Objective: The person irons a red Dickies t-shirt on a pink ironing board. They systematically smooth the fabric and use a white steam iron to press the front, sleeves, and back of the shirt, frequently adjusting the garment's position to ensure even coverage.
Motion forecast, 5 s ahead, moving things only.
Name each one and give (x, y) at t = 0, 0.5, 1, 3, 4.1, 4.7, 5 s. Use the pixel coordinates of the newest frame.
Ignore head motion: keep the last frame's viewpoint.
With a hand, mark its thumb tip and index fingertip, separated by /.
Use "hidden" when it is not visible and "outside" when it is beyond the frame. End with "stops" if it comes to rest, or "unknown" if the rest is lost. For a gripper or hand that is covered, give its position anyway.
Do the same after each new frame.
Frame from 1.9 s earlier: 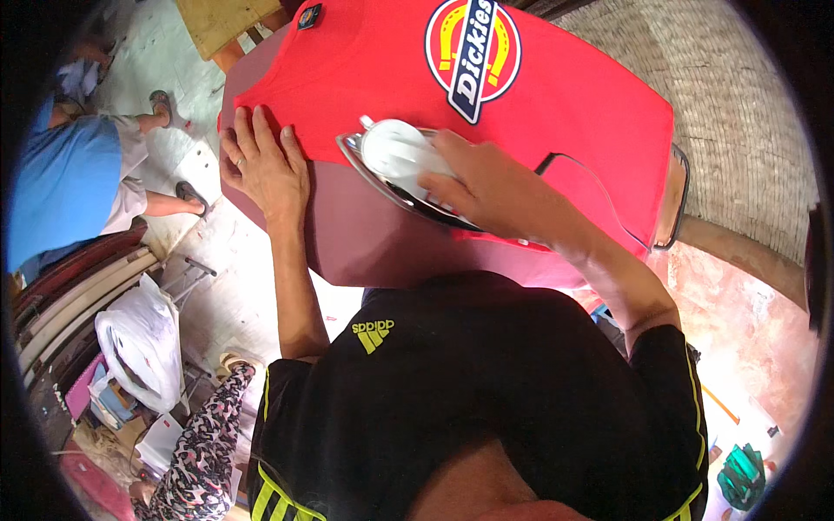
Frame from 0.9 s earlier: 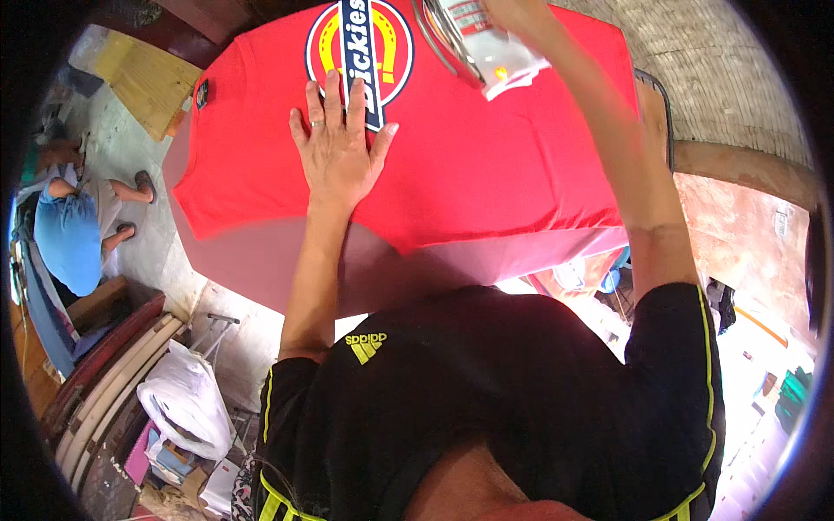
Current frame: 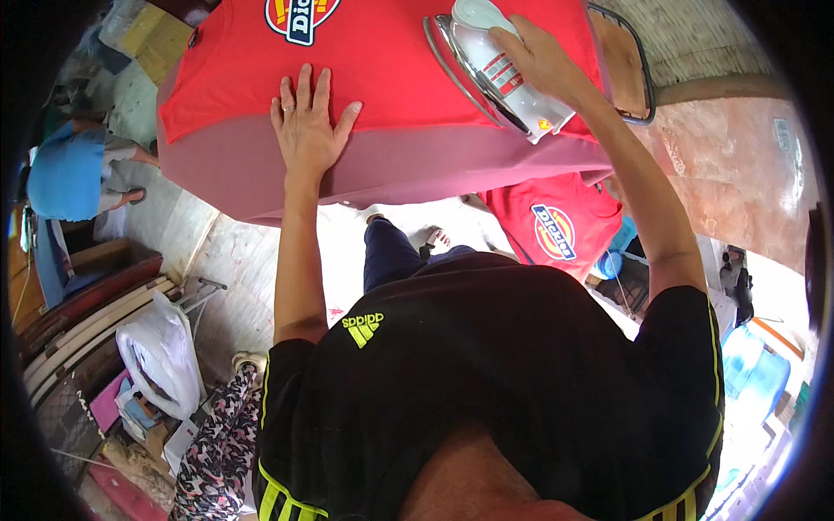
white steam iron: (500, 73) (442, 59) outside (574, 101) (462, 99) (426, 61) (394, 22)
left hand: (357, 105)/(326, 70) (352, 101)/(322, 67) (354, 73)/(321, 64) (432, 111)/(398, 78) (375, 127)/(341, 104) (339, 89)/(314, 67) (314, 48)/(293, 31)
right hand: (493, 34)/(504, 38) (432, 14)/(445, 28) outside (575, 66)/(577, 52) (459, 89)/(471, 76) (407, 33)/(428, 37) outside

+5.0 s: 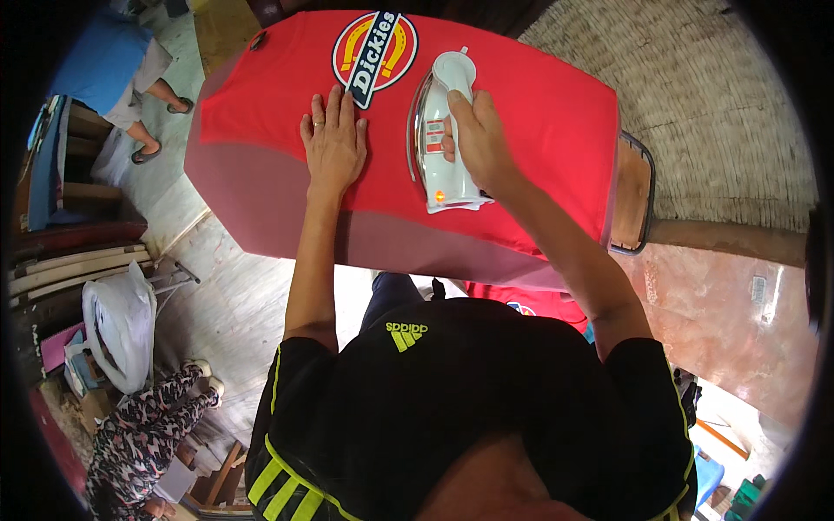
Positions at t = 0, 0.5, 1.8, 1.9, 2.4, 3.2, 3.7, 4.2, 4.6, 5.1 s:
white steam iron: (446, 135) (464, 83) (606, 141) (605, 156) (602, 279) (529, 235) (511, 100) (622, 157) (497, 150) (603, 183)
left hand: (362, 121)/(348, 93) (357, 128)/(345, 100) (536, 250)/(553, 198) (537, 246)/(553, 196) (533, 228)/(543, 181) (441, 210)/(416, 168) (439, 180)/(420, 133) (437, 168)/(418, 119) (433, 151)/(413, 108) (379, 169)/(352, 134)
right hand: (451, 95)/(455, 111) (482, 41)/(482, 55) (624, 81)/(627, 83) (623, 92)/(625, 92) (624, 266)/(628, 255) (535, 215)/(544, 209) (518, 69)/(530, 70) (639, 132)/(646, 133) (499, 120)/(510, 116) (623, 157)/(628, 157)

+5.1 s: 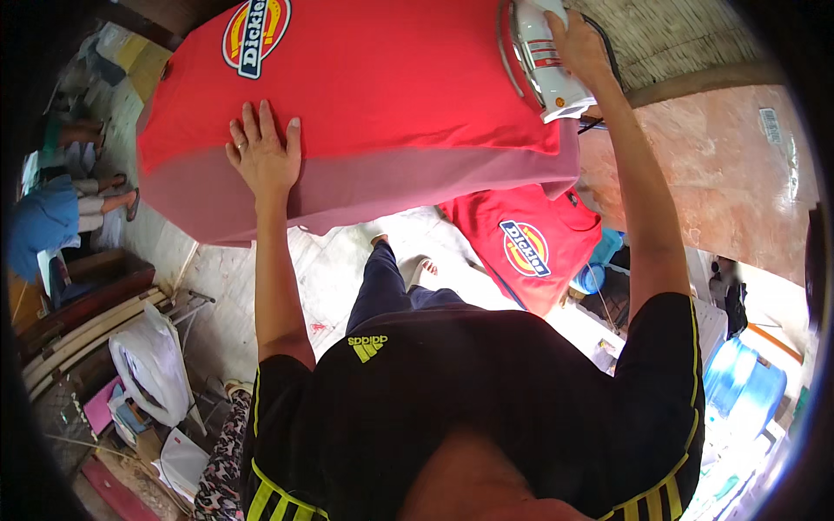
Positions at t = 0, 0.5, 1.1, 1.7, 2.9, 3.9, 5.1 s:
white steam iron: (545, 57) (353, 101) (465, 75) (597, 60) (609, 73) stops
red sleeveless Dickies shirt: (354, 65) (354, 65) (354, 65) (354, 65) (408, 66) (400, 64) (344, 60)
left hand: (295, 120)/(262, 100) (268, 125)/(252, 107) (359, 103)/(330, 64) (374, 110)/(353, 67) (541, 81)/(551, 76) (543, 61)/(551, 53) (198, 122)/(183, 140)
right hand: (548, 20)/(560, 23) (328, 72)/(355, 55) (460, 48)/(484, 34) (604, 21)/(615, 28) (581, 86)/(579, 72) (535, 155)/(518, 138) (559, 147)/(557, 138)

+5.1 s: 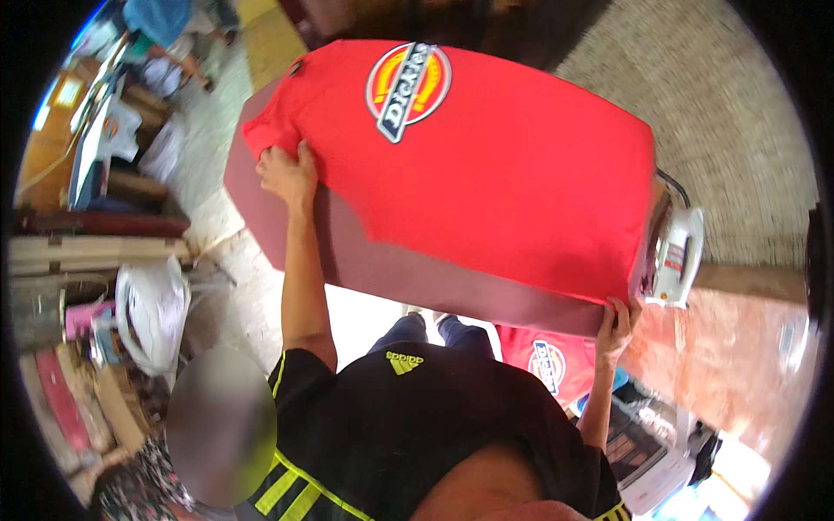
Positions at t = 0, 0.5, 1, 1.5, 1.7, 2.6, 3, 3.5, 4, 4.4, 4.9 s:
white steam iron: (674, 257) (674, 257) (674, 257) (674, 257) (674, 257) (674, 257) (674, 257) (674, 257) (674, 257) (678, 262) (654, 295)
red sleeveless Dickies shirt: (463, 156) (486, 168) (468, 245) (460, 207) (449, 207) (453, 206) (468, 218) stops
left hand: (299, 146)/(277, 155) (263, 152)/(254, 139) (252, 265)/(232, 256) (264, 221)/(243, 215) (261, 131)/(247, 126) (275, 100)/(270, 100) (347, 125)/(346, 93) (472, 128)/(475, 85) (600, 198)/(613, 164) (627, 182)/(636, 150) (629, 172)/(637, 149)
right hand: (611, 304)/(612, 297) (666, 323)/(667, 313) (607, 392)/(608, 388) (579, 326)/(582, 319) (528, 202)/(527, 192) (441, 73)/(443, 69) (434, 84)/(436, 76) (603, 173)/(620, 158) (631, 159)/(646, 141) (689, 233)/(687, 241) (663, 277)/(669, 277)

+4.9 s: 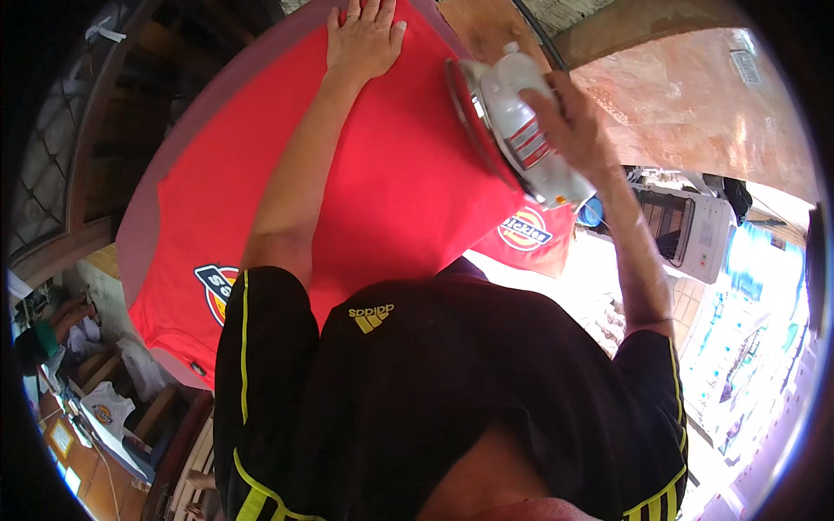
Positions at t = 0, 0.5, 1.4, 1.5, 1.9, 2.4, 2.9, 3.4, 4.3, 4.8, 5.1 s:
white steam iron: (524, 133) (416, 20) (423, 88) (410, 75) (380, 42) (315, 65) (227, 111) (197, 128) (194, 140) (210, 194) (191, 211)
left hand: (397, 24)/outside (328, 20)/(320, 1) (312, 21)/(304, 4) (304, 24)/(300, 8) (250, 91)/(231, 98) (217, 129)/(200, 127) (169, 170)/(169, 168) (151, 240)/(142, 223) (190, 211)/(178, 206) (177, 237)/(155, 226) (176, 241)/(151, 239)
right hand: (523, 98)/(532, 87) outside (394, 47)/(396, 25) (368, 43)/(377, 17) outside (273, 45)/(294, 24) (214, 111)/(216, 82) (173, 135)/(182, 99) (158, 149)/(163, 115) (200, 195)/(201, 160) (175, 216)/(177, 180)

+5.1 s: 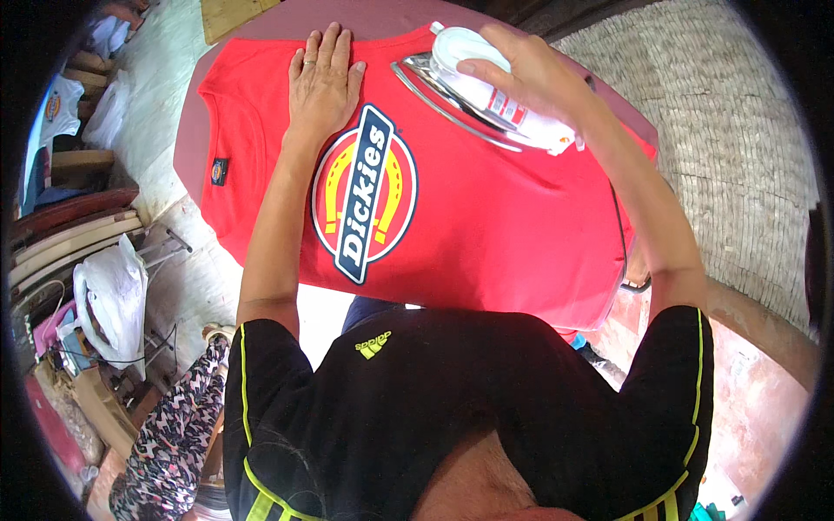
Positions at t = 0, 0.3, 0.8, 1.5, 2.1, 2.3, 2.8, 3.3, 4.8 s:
white steam iron: (490, 94) (477, 121) (492, 147) (477, 193) (558, 191) (586, 149) (623, 212) (646, 207) (610, 255)
left hand: (363, 63)/(347, 30) (363, 59)/(349, 27) (387, 143)/(363, 102) (387, 139)/(362, 97) (389, 157)/(375, 114) (452, 151)/(449, 103) (511, 116)/(505, 61) (500, 223)/(527, 178) (626, 128)/(621, 115)
right hand: (457, 68)/(478, 53) (447, 91)/(474, 79) (458, 87)/(487, 75) (477, 141)/(496, 135) (577, 151)/(587, 157) (609, 105)/(619, 120) (649, 178)/(654, 187) (667, 175)/(673, 181) (614, 256)/(631, 248)

